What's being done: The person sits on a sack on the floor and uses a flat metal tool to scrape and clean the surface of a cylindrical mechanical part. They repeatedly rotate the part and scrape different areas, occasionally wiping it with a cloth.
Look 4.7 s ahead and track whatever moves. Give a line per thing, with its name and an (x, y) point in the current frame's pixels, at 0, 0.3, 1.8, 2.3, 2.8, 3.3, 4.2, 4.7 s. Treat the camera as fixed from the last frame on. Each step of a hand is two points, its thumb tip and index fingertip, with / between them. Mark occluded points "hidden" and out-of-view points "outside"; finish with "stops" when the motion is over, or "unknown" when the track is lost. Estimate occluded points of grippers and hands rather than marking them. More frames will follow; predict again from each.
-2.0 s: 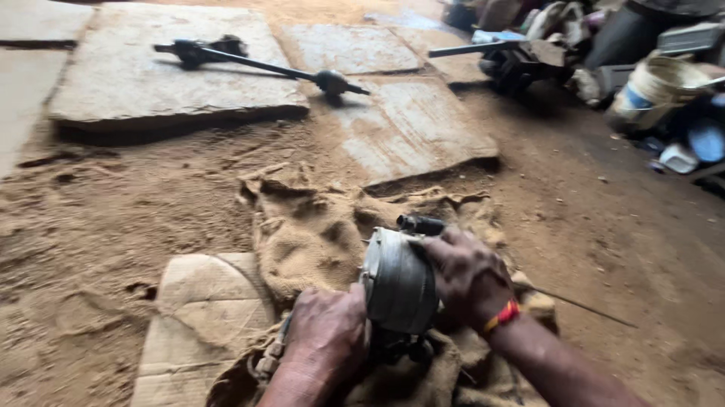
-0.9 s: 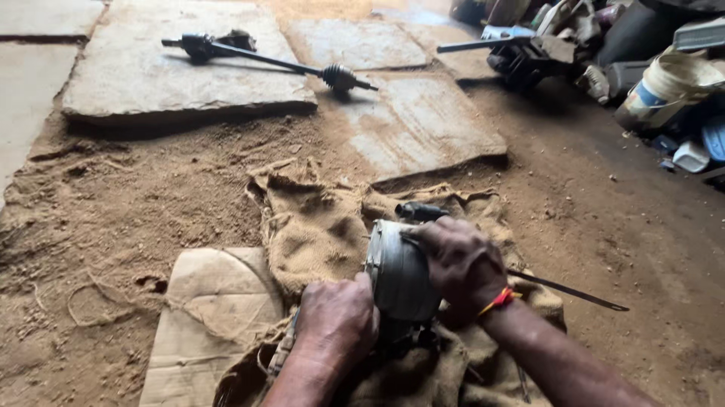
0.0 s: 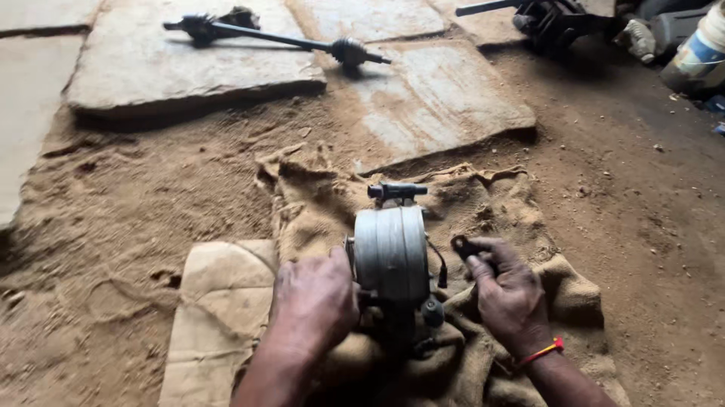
cylindrical metal mechanical part: (392, 260) (407, 274) (411, 278) (423, 271) (422, 273) (421, 268) (418, 271) (414, 282)
flat metal scraper blade: (498, 277) (490, 284) (467, 329) (452, 344) (450, 361) (443, 361) (484, 339) (473, 353)
left hand: (356, 281)/(346, 268) (369, 299)/(361, 291) (399, 313)/(385, 298) (394, 309)/(384, 299) (386, 306)/(384, 289) (370, 298)/(384, 275) (378, 307)/(381, 297) (382, 298)/(385, 299)
right hand: (475, 264)/(468, 248) (465, 265)/(460, 247) (438, 266)/(438, 236) (429, 293)/(425, 249) (428, 324)/(417, 282) (430, 317)/(417, 279) (451, 289)/(450, 252) (438, 291)/(434, 246)

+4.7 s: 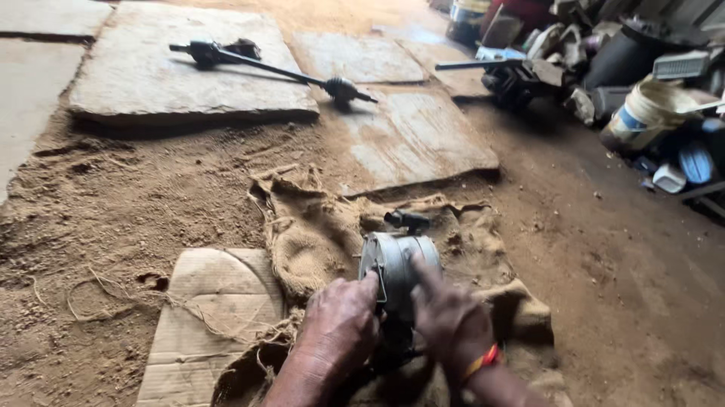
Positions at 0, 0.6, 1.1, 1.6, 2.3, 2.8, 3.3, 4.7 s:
cylindrical metal mechanical part: (399, 277) (405, 271) (409, 275) (408, 269) (407, 277) (412, 276) (416, 281) (425, 283)
flat metal scraper blade: (447, 345) (470, 340) (487, 355) (478, 357) (463, 363) (466, 358) (476, 356) (523, 316)
left hand: (369, 290)/(372, 291) (373, 300)/(365, 290) (394, 285)/(360, 256) (395, 286)/(361, 240) (397, 293)/(361, 254) (401, 293)/(365, 251) (406, 296)/(371, 251) (405, 298)/(388, 255)
right hand: (419, 288)/(417, 248) (454, 283)/(451, 250) (453, 280)/(452, 242) (457, 278)/(454, 245) (448, 282)/(445, 255) (437, 291)/(444, 255) (448, 296)/(436, 279) (439, 278)/(420, 264)

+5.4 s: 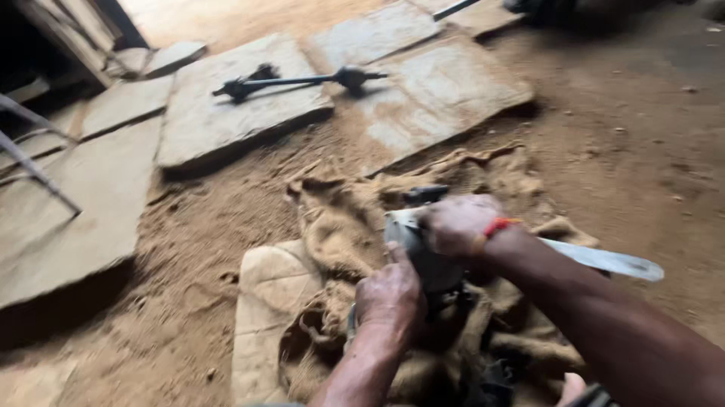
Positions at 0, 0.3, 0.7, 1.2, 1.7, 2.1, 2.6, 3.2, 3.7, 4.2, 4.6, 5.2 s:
cylindrical metal mechanical part: (424, 252) (426, 250) (428, 261) (426, 275) (430, 269) (432, 274) (426, 253) (420, 266) (429, 272) (425, 274) (428, 270) (419, 267)
flat metal scraper blade: (536, 246) (537, 242) (542, 249) (519, 269) (544, 286) (555, 292) (566, 289) (578, 282) (575, 279) (552, 269) (572, 283) (543, 277)
left hand: (398, 285)/(381, 243) (398, 283)/(385, 255) (407, 298)/(391, 257) (410, 301)/(391, 263) (410, 304)/(391, 261) (408, 305)/(394, 262) (412, 296)/(390, 262) (425, 292)/(375, 265) (430, 299)/(387, 259) (429, 298)/(386, 258) (431, 297)/(398, 257) (422, 286)/(376, 256)
right hand: (428, 239)/(418, 235) (437, 239)/(431, 237) (438, 245)/(435, 244) (432, 250)/(434, 248) (445, 251)/(429, 242) (447, 248)/(435, 239) (470, 270)/(455, 252) (469, 260)/(463, 254) (458, 250)/(457, 248) (462, 253)/(458, 251) (463, 256)/(472, 257) (454, 253)/(460, 256)

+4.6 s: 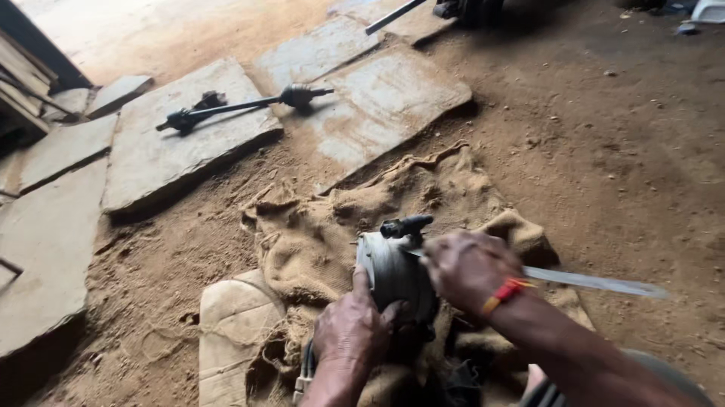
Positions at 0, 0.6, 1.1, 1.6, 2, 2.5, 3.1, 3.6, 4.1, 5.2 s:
cylindrical metal mechanical part: (395, 278) (388, 275) (385, 272) (379, 275) (360, 263) (364, 270) (369, 260) (376, 266) (378, 266) (380, 272)
flat metal scraper blade: (532, 274) (506, 271) (522, 263) (525, 276) (518, 257) (491, 228) (477, 215) (494, 205) (495, 202) (499, 231)
left hand: (400, 305)/(365, 268) (392, 295)/(344, 270) (392, 294)/(344, 264) (379, 292)/(335, 269) (362, 274)/(335, 253) (342, 293)/(331, 248) (351, 284)/(348, 241) (359, 289)/(353, 250) (363, 290)/(352, 237) (370, 291)/(350, 241)
right hand: (427, 260)/(437, 259) (417, 259)/(425, 261) (432, 254)/(436, 259) (429, 244)/(434, 248) (444, 226)/(438, 229) (437, 225)/(444, 234) (428, 222)/(422, 219) (426, 227)/(426, 228) (428, 237)/(426, 241) (424, 259)/(426, 264)

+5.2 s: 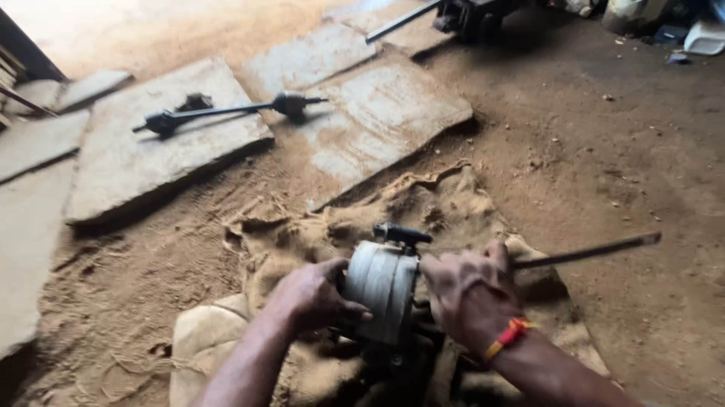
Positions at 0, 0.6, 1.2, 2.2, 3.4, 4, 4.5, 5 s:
flat metal scraper blade: (532, 262) (526, 302) (494, 314) (497, 320) (509, 376) stops
dark cloth rag: outside outside outside outside hidden (398, 249) (368, 388) (363, 255)
left hand: (369, 316)/(345, 255) (371, 318)/(354, 259) (375, 318)/(350, 264) (380, 313)/(350, 262) (381, 314)/(336, 266) (345, 340)/(327, 261) (342, 298)/(324, 256) (356, 327)/(331, 255)
right hand: (431, 283)/(433, 287) (444, 279)/(444, 274) (424, 258)/(414, 242) (420, 261)/(411, 247) outside (416, 265)/(400, 241) (392, 372)/(372, 365) (372, 276)/(360, 249)

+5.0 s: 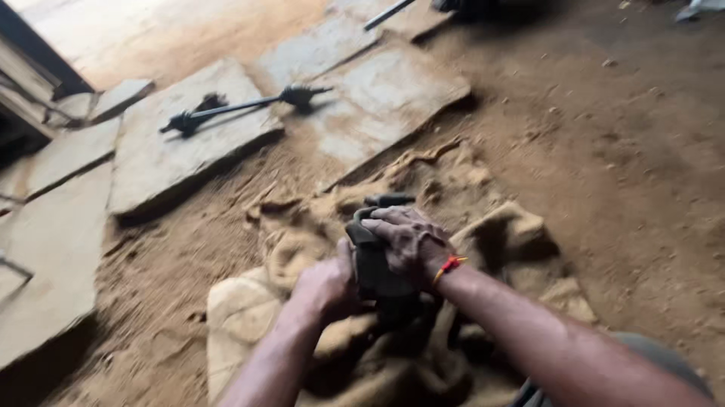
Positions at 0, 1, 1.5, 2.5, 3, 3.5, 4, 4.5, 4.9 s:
cylindrical metal mechanical part: (385, 260) (390, 266) (395, 265) (396, 261) (399, 262) (402, 265) (400, 268) (415, 262) (422, 270)
dark cloth rag: (367, 232) (373, 233) (400, 300) (404, 214) (396, 268) (423, 226) (391, 206) (409, 192) (460, 180)
left hand: (369, 301)/(343, 239) (371, 289)/(366, 277) (369, 299)/(344, 249) (364, 270)/(348, 249) (368, 288)/(351, 238) (374, 260)/(361, 282) (362, 286)/(357, 242) (380, 262)/(371, 275) (389, 279)/(387, 247)
right hand: (377, 251)/(366, 229) (372, 255)/(368, 236) (391, 328)/(379, 303) (411, 228)/(421, 220) (411, 286)/(408, 263) (437, 221)/(435, 214) (403, 223)/(375, 203) (416, 189)/(417, 185) (471, 179)/(466, 186)

